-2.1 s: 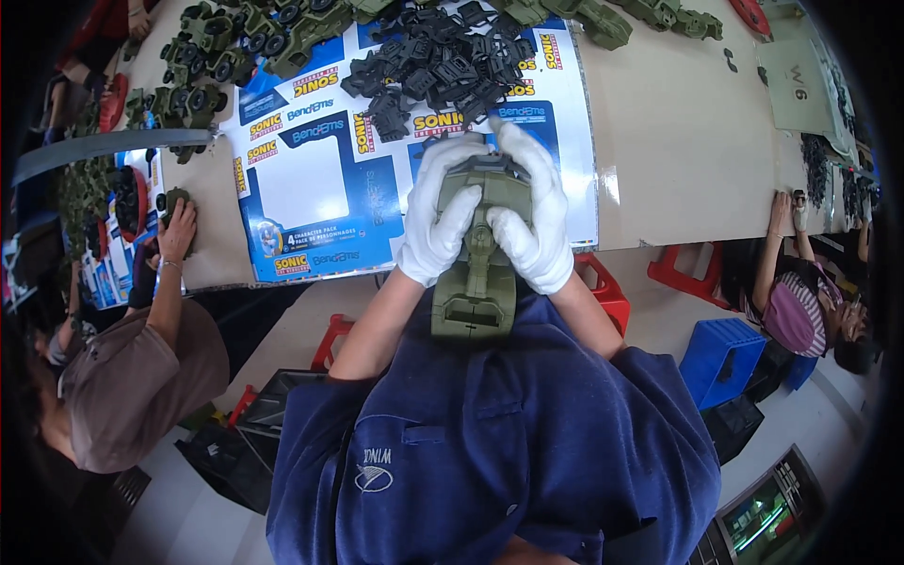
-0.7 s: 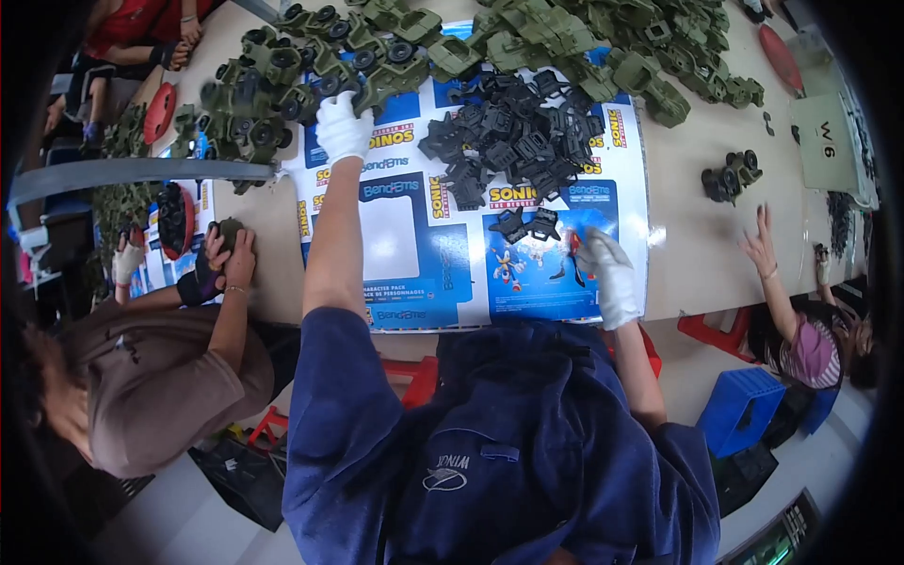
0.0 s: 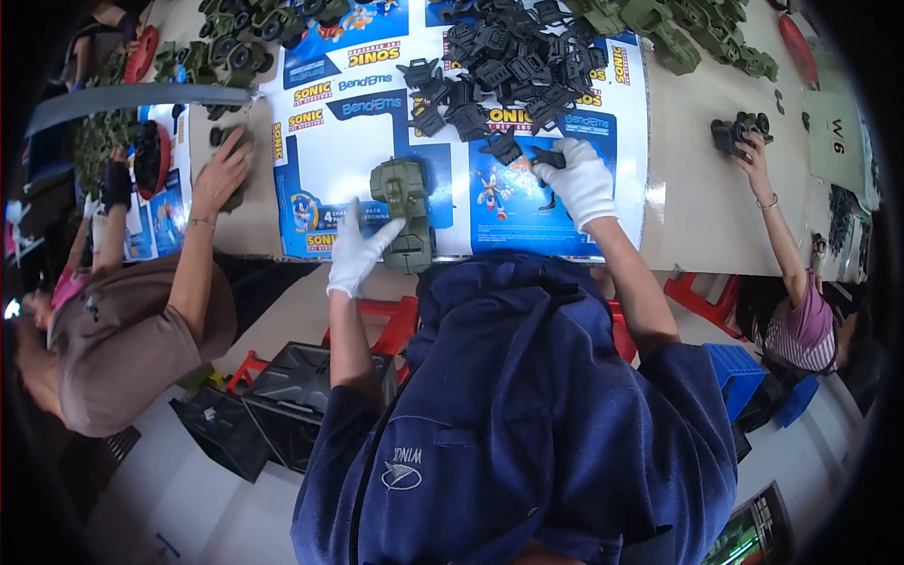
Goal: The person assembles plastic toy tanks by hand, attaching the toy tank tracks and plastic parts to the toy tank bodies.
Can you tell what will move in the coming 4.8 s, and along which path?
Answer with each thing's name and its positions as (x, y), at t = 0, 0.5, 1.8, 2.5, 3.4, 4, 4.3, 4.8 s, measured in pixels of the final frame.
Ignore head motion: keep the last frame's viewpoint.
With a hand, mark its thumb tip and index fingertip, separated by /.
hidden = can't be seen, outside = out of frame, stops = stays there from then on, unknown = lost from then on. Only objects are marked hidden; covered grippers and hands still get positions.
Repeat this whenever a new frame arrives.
green toy vehicle body: (404, 212) (400, 220) (504, 269) (532, 266) (525, 278) (704, 208) (716, 242) (696, 228)
green toy vehicle body: hidden (343, 92) (343, 92) (343, 92) (343, 92) (353, 81) (355, 75) (352, 84)
black plastic part: (548, 158) (558, 196) (554, 184) (538, 157) (534, 190) (648, 172) (686, 204) (641, 187)
left hand: (398, 225)/(351, 201) (410, 202)/(369, 179) (534, 260)/(509, 192) (517, 182)/(520, 136) (513, 192)/(529, 177) (355, 103)/(328, 72) (338, 108)/(324, 70) (337, 113)/(320, 79)
right hand: (544, 167)/(558, 149) (578, 226)/(569, 206) (570, 220)/(548, 163) (513, 233)/(552, 136) (527, 233)/(549, 174) (695, 184)/(674, 168) (708, 196)/(685, 189) (676, 187)/(648, 174)

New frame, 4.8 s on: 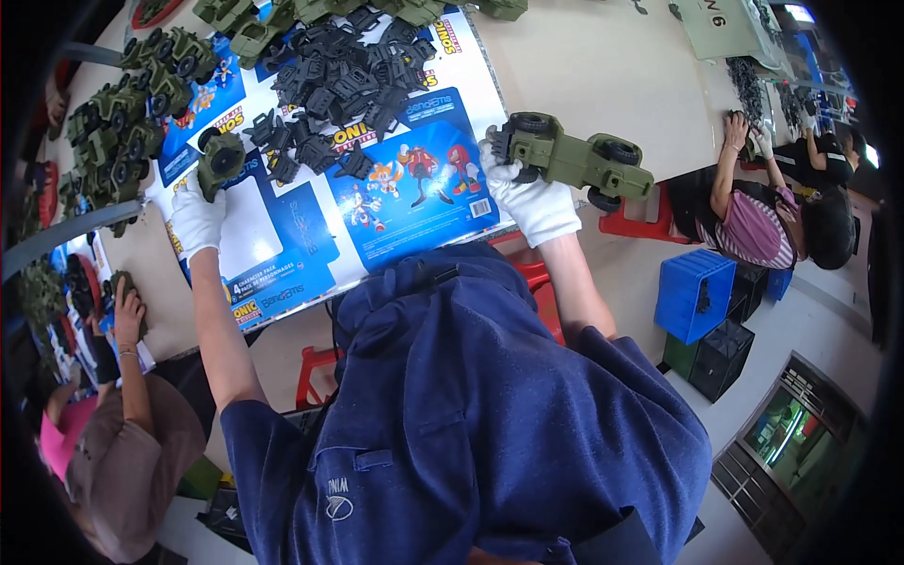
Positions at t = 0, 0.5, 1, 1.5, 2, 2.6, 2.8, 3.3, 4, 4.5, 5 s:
green toy vehicle body: (572, 158) (588, 73) (588, 73) (588, 73) hidden hidden hidden hidden hidden hidden hidden
green toy vehicle body: (219, 160) (222, 162) (262, 258) (252, 264) (283, 259) (345, 237) (353, 216) (386, 253) (388, 254) (391, 268) (372, 287)
black plastic part: (499, 144) (560, 81) hidden hidden hidden hidden hidden hidden hidden hidden hidden
black plastic part: (355, 164) (355, 164) (351, 167) (417, 168) (410, 156) (413, 156) (408, 152) (415, 149) (416, 162) (378, 171) (355, 200)
left hand: (217, 190)/(193, 165) (229, 193)/(202, 170) (265, 264)/(263, 242) (244, 252)/(228, 240) (300, 258)/(266, 232) (354, 242)/(304, 196) (372, 240)/(315, 185) (412, 229)/(378, 186) (411, 226)/(376, 190) (381, 190)/(369, 145) (351, 213)/(352, 191)
right hand: (540, 129)/(503, 129) (527, 119)/(506, 111) (359, 181)/(361, 143) (420, 155)/(444, 154) (424, 166)/(405, 133) (425, 162)/(410, 131) (416, 163)/(411, 130) (440, 155)/(407, 135) (445, 176)/(414, 139) (418, 242)/(388, 143) (380, 216)/(371, 178)

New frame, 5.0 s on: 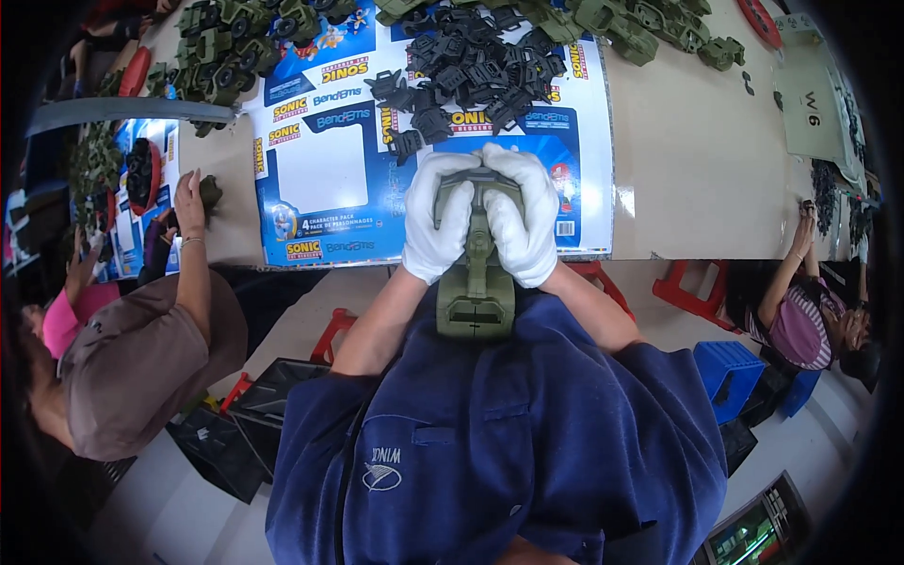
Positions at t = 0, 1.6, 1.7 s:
left hand: (463, 185)/(471, 166) (379, 219)/(365, 188) (378, 221)/(368, 191)
right hand: (491, 197)/(495, 160) (509, 173)/(514, 161) (509, 169)/(513, 156)

